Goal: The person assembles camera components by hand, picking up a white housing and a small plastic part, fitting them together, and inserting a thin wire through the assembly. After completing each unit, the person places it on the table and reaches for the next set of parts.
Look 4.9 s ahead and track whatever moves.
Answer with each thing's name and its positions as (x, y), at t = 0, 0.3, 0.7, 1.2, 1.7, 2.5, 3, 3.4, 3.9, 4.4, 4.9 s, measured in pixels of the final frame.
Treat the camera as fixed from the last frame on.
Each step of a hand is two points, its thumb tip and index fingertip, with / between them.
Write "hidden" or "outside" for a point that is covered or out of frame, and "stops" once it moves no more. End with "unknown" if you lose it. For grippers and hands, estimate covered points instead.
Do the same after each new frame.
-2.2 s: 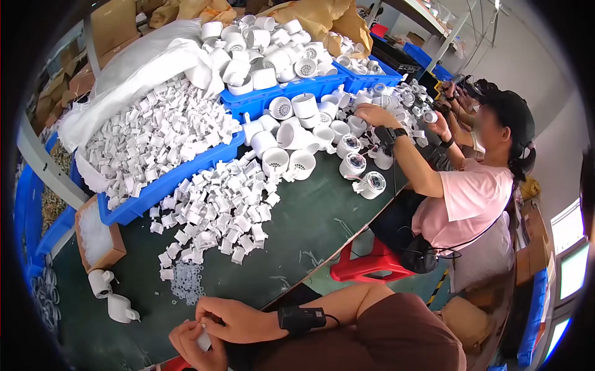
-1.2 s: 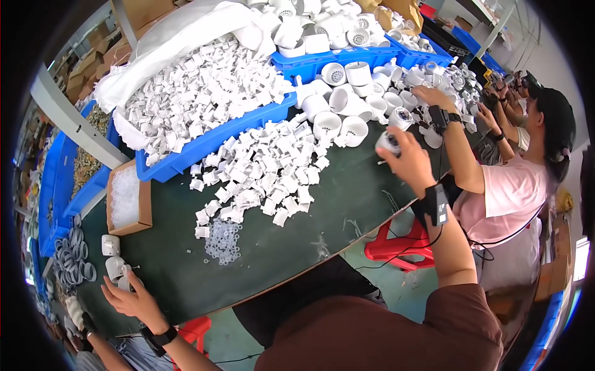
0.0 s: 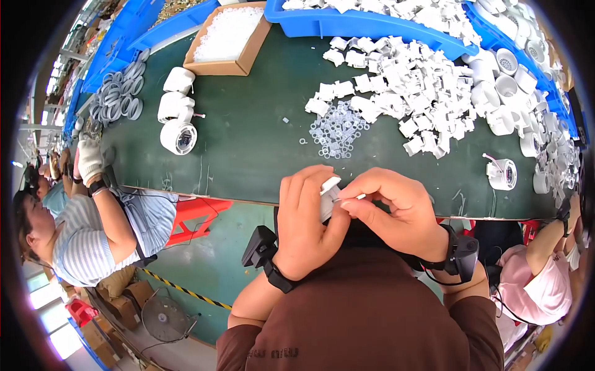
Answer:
white camera housing: (326, 199) (336, 202) (333, 209) (333, 213) (336, 220) (320, 194) (325, 195) (307, 201) (319, 204) (326, 204) (325, 206)
small white plastic bracket: hidden hidden hidden (416, 143) (360, 187) (335, 184) (333, 180) (307, 186) (335, 186) stops
left hand: (338, 200)/(334, 175) (334, 196)/(336, 183) (336, 197)/(336, 189) (335, 196)/(338, 192) (337, 197)/(345, 191) (322, 184)/(326, 164) (330, 196)/(335, 170) (314, 191)/(311, 178) (334, 193)/(325, 178) (338, 196)/(333, 176) (334, 193)/(330, 184)
right hand: (350, 209)/(344, 193) (350, 194)/(349, 187) (376, 190)/(371, 179) (422, 155)/(416, 133) (368, 197)/(359, 171) (343, 199)/(331, 168) (340, 198)/(337, 170) (361, 176)/(360, 165) (366, 163)/(370, 163) (347, 191)/(337, 179) (349, 184)/(340, 173)

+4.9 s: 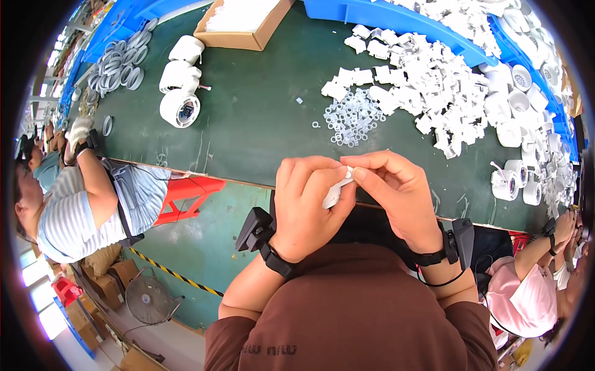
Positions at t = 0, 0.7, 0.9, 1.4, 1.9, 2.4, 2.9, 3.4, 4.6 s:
white camera housing: (331, 196) (205, 84) (175, 73) (169, 61) stops
white camera housing: (505, 184) (505, 184) (505, 184) (505, 184) (505, 184) (494, 194) (477, 176) (348, 190) (350, 184)
white camera housing: (179, 109) (163, 95) (153, 77) (152, 57) stops
white camera housing: (179, 78) (167, 73) (144, 64) (141, 55) (141, 55) (141, 55) (141, 55) (141, 55) hidden
white camera housing: (187, 50) (187, 50) (179, 34) (180, 29) stops
small cardboard box of translucent parts: (244, 19) (244, 19) (244, 19) (248, 12) (269, 10) (264, 18) stops
left hand: (340, 182)/(340, 172) (218, 85)/(206, 64) (187, 59)/(163, 46) (247, 42)/(249, 35) (287, 47)/(285, 25) (320, 154)/(322, 134) (360, 208)/(370, 183) (357, 196)/(351, 161) (345, 182)/(351, 171)
right hand: (359, 175)/(350, 162) (378, 172)/(370, 168) (370, 172)/(365, 168) (368, 171)/(363, 169) (380, 173)/(378, 170) (484, 201)/(508, 184) (475, 184)/(481, 157) (350, 205)/(357, 165) (360, 180)/(361, 176)

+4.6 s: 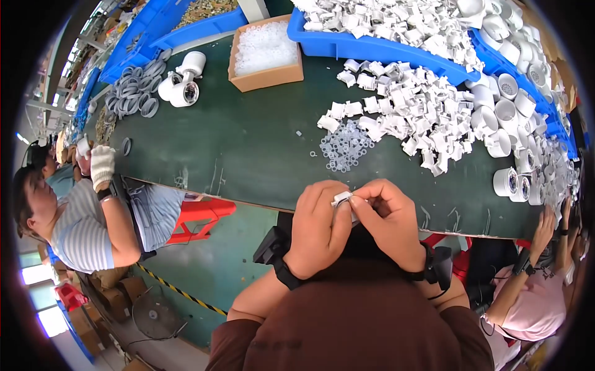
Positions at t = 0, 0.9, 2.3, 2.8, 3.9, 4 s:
white camera housing: (344, 206) (339, 212) (332, 207) (330, 206) (336, 218) (336, 218)
small white plastic bracket: hidden (431, 157) (343, 199) (337, 195) (348, 206) (348, 206)
left hand: (340, 204)/(345, 194) (334, 193)/(339, 195) (332, 204)/(332, 176) (341, 208)/(339, 187) (346, 213)/(349, 194) (346, 213)/(349, 194)
right hand: (354, 203)/(354, 198) (427, 163)/(433, 151) (345, 215)/(343, 188) (340, 211)/(346, 193) (364, 208)/(357, 200) (362, 210)/(354, 201)

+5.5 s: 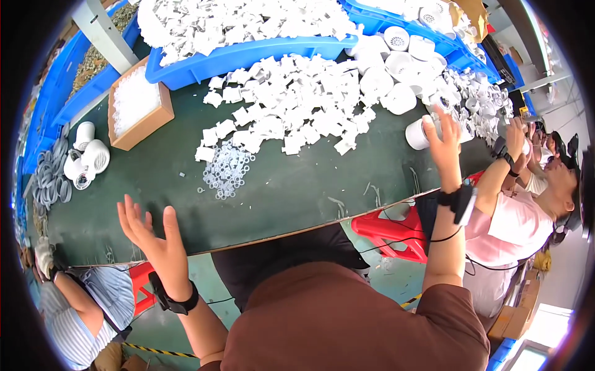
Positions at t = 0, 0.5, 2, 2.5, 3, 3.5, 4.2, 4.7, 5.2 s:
white camera housing: (420, 134) (376, 170) (233, 243) (234, 247) (235, 257) (217, 260) (204, 246) (209, 242) (208, 249)
white camera housing: (439, 128) (399, 144) stops
small white plastic bracket: hidden hidden hidden (294, 138) (262, 199) (248, 217) (239, 222) (235, 220) (234, 229)
left hand: (163, 209)/(124, 196) (194, 222)/(167, 197) (246, 225)/(247, 217) (248, 223)/(251, 220) (243, 224)/(259, 217) (240, 236)/(242, 225) (228, 228)/(221, 207) (241, 233)/(232, 208) (235, 234)/(228, 216)
right hand: (420, 122)/(435, 107) (363, 191)/(381, 148) (262, 220)/(256, 215) (300, 140)/(295, 128) (279, 200)/(264, 193) (261, 227)/(247, 210) (249, 236)/(232, 211) (249, 234)/(238, 214) (263, 188)/(260, 182)

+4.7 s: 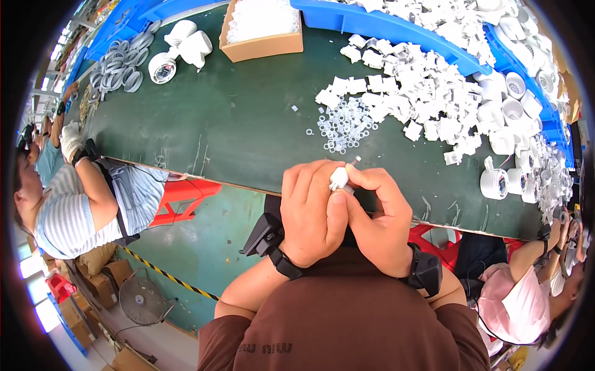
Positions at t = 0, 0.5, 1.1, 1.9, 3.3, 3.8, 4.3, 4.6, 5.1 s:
white camera housing: (333, 188) (323, 195) (326, 192) (326, 200) (170, 63) stops
white camera housing: (495, 183) (495, 183) (495, 183) (495, 183) (349, 183) (325, 189) (332, 183) (323, 186) (319, 196)
small white plastic bracket: (339, 177) (332, 186) (344, 186) (332, 189) hidden hidden hidden hidden hidden
left hand: (341, 193)/(340, 164) (330, 191)/(333, 170) (338, 194)/(344, 173) (338, 193)/(335, 180) (361, 213)/(343, 153) (333, 194)/(331, 164) (330, 177)/(333, 164) (331, 176)/(330, 165) (327, 181)/(328, 173)
right hand: (343, 197)/(347, 173) (372, 159)/(372, 152) (376, 164)/(376, 163) (345, 185)/(340, 179) (352, 220)/(366, 162) (349, 205)/(345, 192) (344, 176)/(346, 166) (385, 146)/(375, 131) (405, 132)/(400, 121)

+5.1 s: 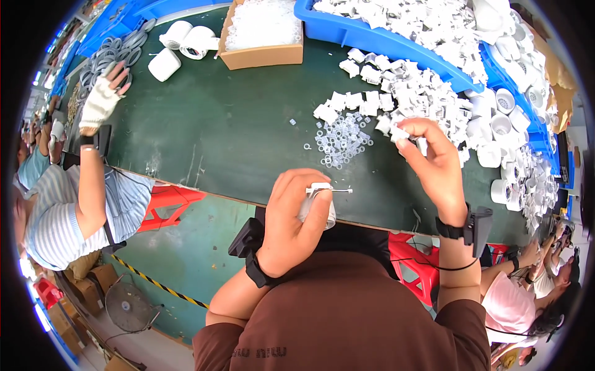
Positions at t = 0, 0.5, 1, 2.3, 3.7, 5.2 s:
white camera housing: (319, 210) (333, 222) (324, 201) (303, 202) (314, 213) hidden
small white plastic bracket: (400, 135) (353, 185) (336, 192) (311, 184) (323, 196) hidden
left hand: (325, 195)/(327, 186) (343, 207)/(345, 195) (323, 195)/(331, 173) (313, 191)/(311, 172) (322, 201)/(321, 194) (252, 143)/(216, 116)
right hand: (401, 147)/(397, 136) (356, 194)/(353, 168) (338, 209)/(336, 179) (347, 169)/(348, 164) (340, 191)/(332, 184) (473, 165)/(486, 162)

